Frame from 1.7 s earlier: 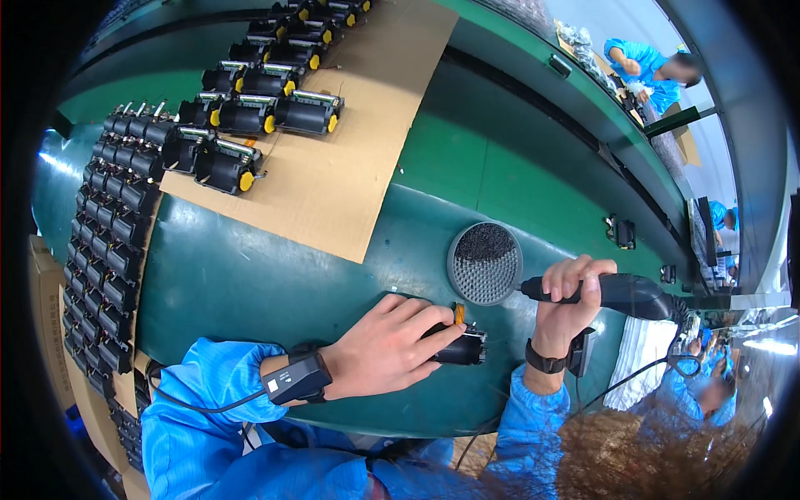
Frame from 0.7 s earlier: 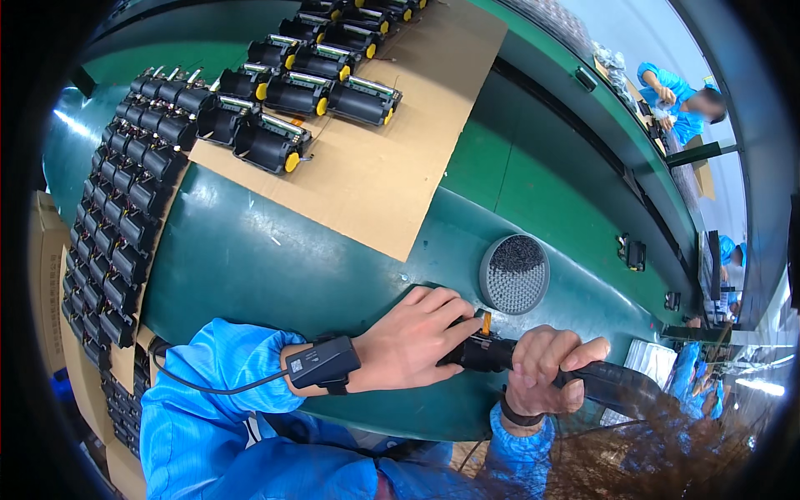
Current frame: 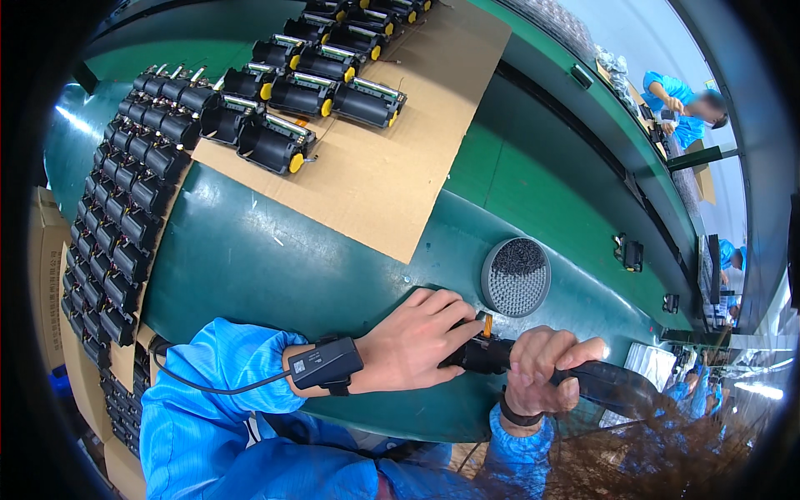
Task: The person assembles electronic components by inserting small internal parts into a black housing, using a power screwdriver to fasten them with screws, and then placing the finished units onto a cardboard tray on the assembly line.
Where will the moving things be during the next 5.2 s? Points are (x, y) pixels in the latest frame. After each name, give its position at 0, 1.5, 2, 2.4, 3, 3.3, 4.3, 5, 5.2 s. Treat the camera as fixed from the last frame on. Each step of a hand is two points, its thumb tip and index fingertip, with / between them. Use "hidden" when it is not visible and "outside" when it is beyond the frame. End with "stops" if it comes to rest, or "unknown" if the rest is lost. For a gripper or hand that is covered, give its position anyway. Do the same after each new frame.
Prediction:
black power screwdriver: (585, 376) (595, 332) (583, 350) (586, 352) (576, 362) (574, 363) hidden hidden hidden
black plastic housing unit: hidden (476, 348) (471, 348) (477, 348) (474, 350) (471, 350) (353, 327) (123, 380) (120, 360)
right hand: (571, 385)/(567, 359) (642, 370)/(547, 299) (599, 410)/(514, 323) (649, 401)/(579, 303) (597, 386)/(518, 328) (585, 371)/(515, 334) (642, 354)/(609, 323) (640, 331)/(594, 300) (641, 338)/(598, 308)

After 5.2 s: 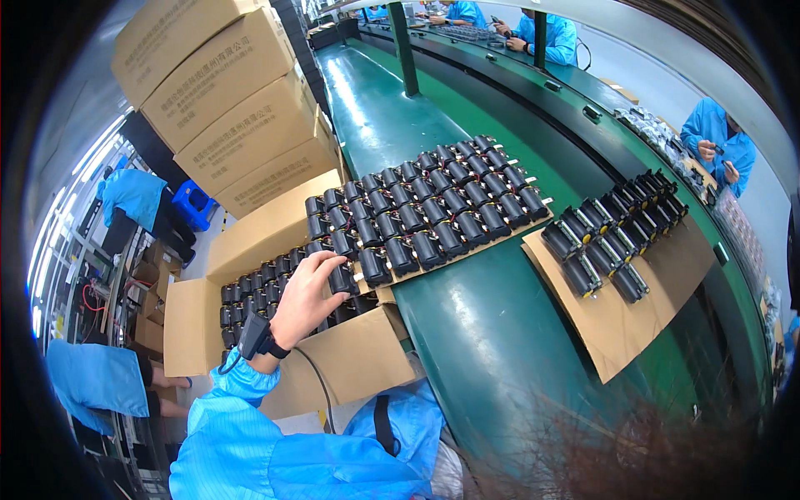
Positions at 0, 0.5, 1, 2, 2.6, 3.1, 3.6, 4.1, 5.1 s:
black power screwdriver: hidden (680, 495) (692, 473) (692, 473) (692, 473) (692, 473) (692, 473) (692, 473) outside
black plastic housing unit: (709, 432) (709, 432) (709, 432) (651, 405) (652, 423) (651, 422) (652, 427) (647, 443) (605, 463)
small part with orange ribbon cable: (706, 416) (706, 416) (706, 416) (688, 416) (666, 406) (663, 415) (670, 416) (669, 430) (626, 453)
left hand: (345, 294)/(344, 258) (490, 376)/(513, 347) (619, 460)/(642, 448) (627, 419)/(646, 397) (636, 420)/(654, 395) (626, 438)/(652, 400) (626, 438)/(648, 414) (629, 434)/(639, 434) (557, 463)/(595, 454)
right hand: outside/(664, 485) (653, 497)/outside (687, 436)/(709, 434) (697, 407)/(699, 403) (644, 435)/(665, 430) (639, 435)/(660, 436) (632, 441)/(667, 433) (635, 445)/(676, 422) outside

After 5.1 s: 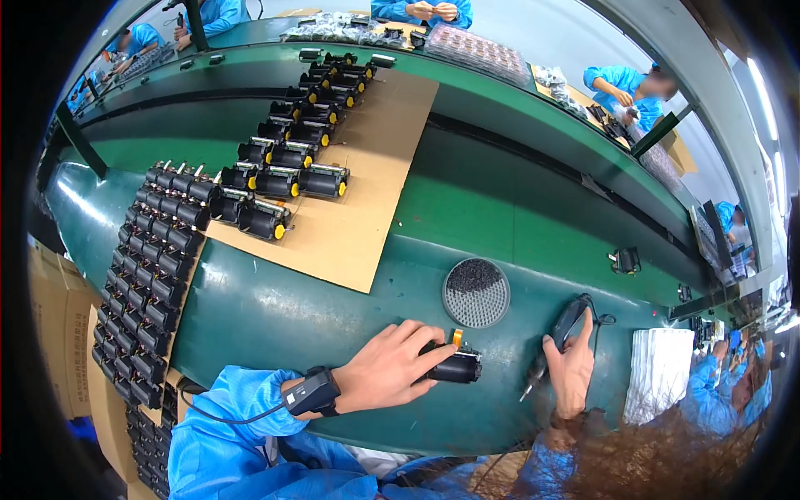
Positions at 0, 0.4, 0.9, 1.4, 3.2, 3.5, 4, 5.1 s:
black power screwdriver: (559, 337) (579, 322) (564, 299) (556, 292) (535, 358) (534, 360) (566, 300) (552, 351)
right hand: (552, 337)/(588, 311) (596, 318)/(596, 292) (573, 307)/(572, 283) (561, 290)/(556, 280) (528, 390)/(534, 363) (515, 380)/(525, 364) (580, 295)/(574, 286) (591, 362)/(583, 342)

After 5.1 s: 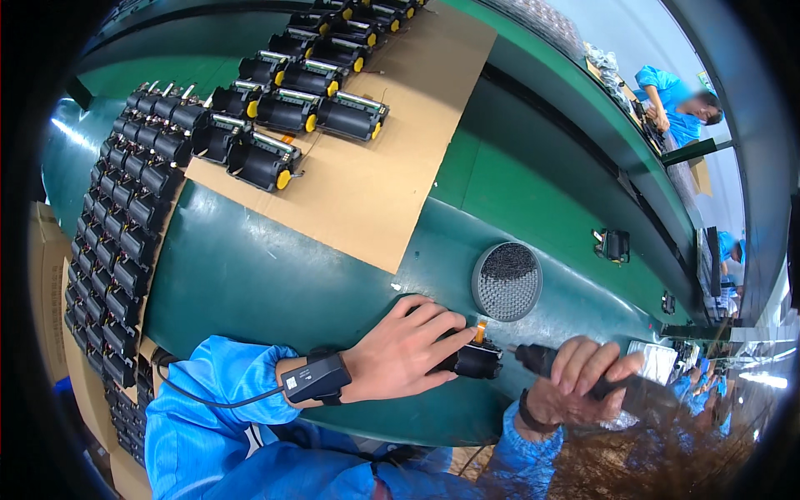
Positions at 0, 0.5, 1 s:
black power screwdriver: (594, 380) (570, 402) (570, 401)
right hand: (622, 395)/(615, 369) (549, 432)/(558, 386) (547, 424)/(558, 388)

